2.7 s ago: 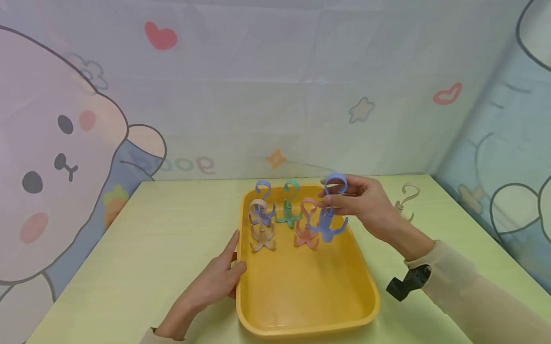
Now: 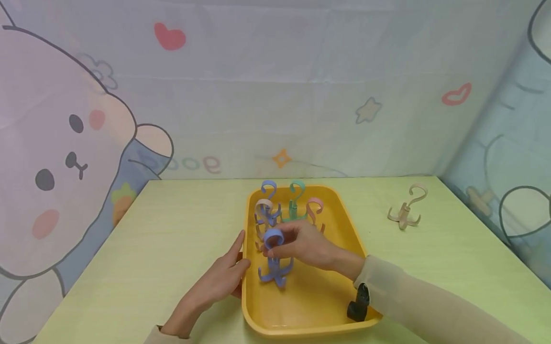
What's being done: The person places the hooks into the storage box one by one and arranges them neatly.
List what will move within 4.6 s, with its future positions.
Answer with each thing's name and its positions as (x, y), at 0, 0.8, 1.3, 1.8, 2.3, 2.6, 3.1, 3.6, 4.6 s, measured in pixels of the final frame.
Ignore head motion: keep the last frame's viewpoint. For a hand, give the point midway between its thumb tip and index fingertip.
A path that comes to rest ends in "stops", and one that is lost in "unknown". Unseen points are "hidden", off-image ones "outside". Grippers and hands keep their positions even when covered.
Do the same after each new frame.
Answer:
right hand: (265, 244) (260, 247) (269, 232) (281, 223) (303, 213) (316, 210) (338, 207) (354, 205) (378, 206)

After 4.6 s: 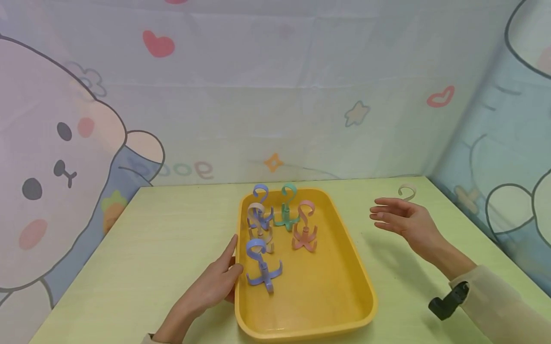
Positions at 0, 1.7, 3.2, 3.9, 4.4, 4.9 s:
beige four-prong hook: (403, 197) (403, 197) (403, 197) (403, 197) (394, 209) (396, 213)
right hand: (368, 206) (395, 203) (397, 201) (390, 198) stops

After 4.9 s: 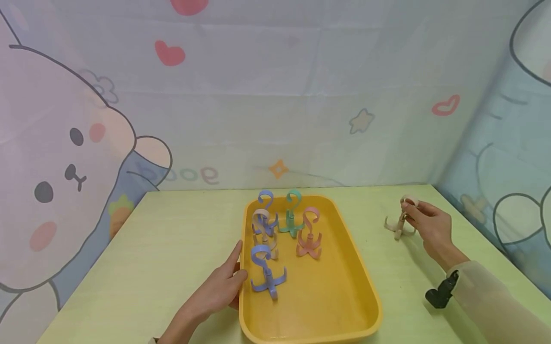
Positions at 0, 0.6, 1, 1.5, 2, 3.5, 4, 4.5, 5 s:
beige four-prong hook: (402, 219) (401, 225) (395, 225) (388, 226) (381, 225) (364, 226) (356, 231) (347, 236) (334, 251)
right hand: (396, 201) (395, 199) (389, 198) (384, 198) (379, 199) (364, 200) (355, 203) (346, 208) (333, 221)

